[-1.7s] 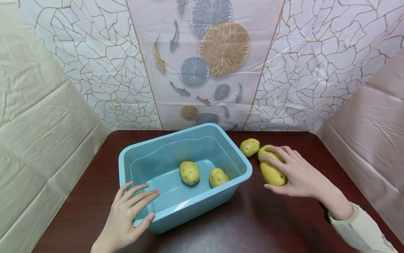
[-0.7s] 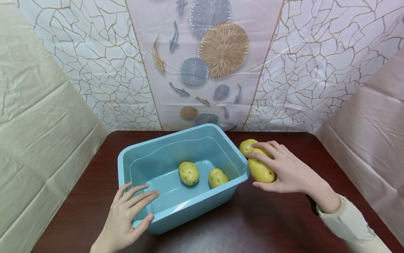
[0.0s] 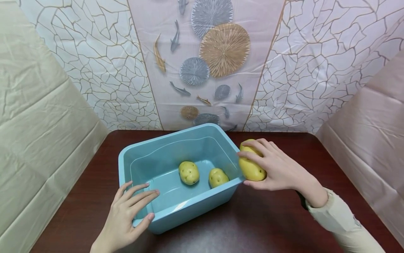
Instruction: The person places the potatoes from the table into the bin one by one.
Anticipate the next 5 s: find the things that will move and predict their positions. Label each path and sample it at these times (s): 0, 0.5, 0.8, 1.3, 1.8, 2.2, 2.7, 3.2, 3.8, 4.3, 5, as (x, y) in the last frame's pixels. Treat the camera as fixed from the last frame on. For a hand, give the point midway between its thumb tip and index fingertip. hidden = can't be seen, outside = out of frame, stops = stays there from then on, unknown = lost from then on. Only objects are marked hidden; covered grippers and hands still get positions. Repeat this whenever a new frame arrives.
yellow potato: (252, 164) (247, 162) (244, 160) (240, 158) (234, 155) (228, 154) (224, 150) (221, 147) (216, 145) (212, 143) (210, 143)
right hand: (245, 169) (240, 167) (237, 165) (233, 162) (227, 160) (223, 159) (219, 156) (216, 154) (212, 153) (207, 151) (205, 151)

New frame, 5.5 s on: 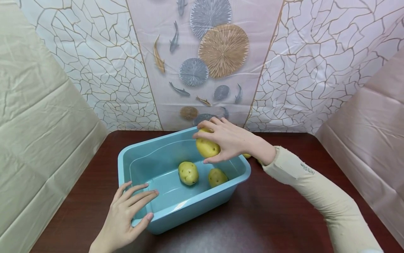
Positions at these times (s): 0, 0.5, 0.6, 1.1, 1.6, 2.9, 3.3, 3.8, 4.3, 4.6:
yellow potato: (208, 143) (166, 177) stops
right hand: (203, 150) (204, 151) (204, 151) (206, 151) (208, 153) (220, 153) (226, 152) (234, 150) (243, 146) unknown

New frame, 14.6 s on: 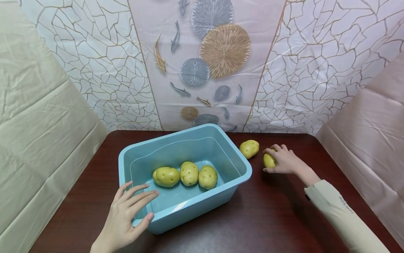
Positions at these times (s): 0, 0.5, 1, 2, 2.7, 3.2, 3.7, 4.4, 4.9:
yellow potato: (270, 161) (271, 160) (272, 160) (272, 159) (271, 157) (266, 157) (260, 158) (252, 160) (244, 161)
right hand: (266, 161) (266, 160) (266, 161) (265, 162) (264, 160) (258, 162) (251, 164) (244, 165) (236, 166)

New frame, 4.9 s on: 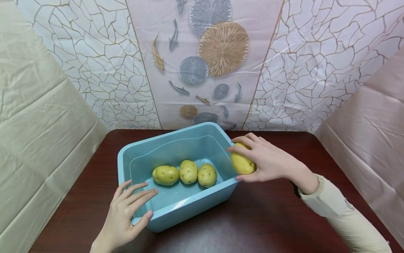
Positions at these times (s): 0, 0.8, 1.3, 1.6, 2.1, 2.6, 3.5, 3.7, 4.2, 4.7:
yellow potato: (243, 159) (226, 157) (220, 154) (218, 153) (215, 150) (211, 146) (205, 141) (205, 141) (200, 160) (200, 160)
right hand: (235, 164) (220, 164) (216, 162) (212, 161) (209, 158) (206, 154) (201, 149) (200, 149) (203, 149) (205, 150)

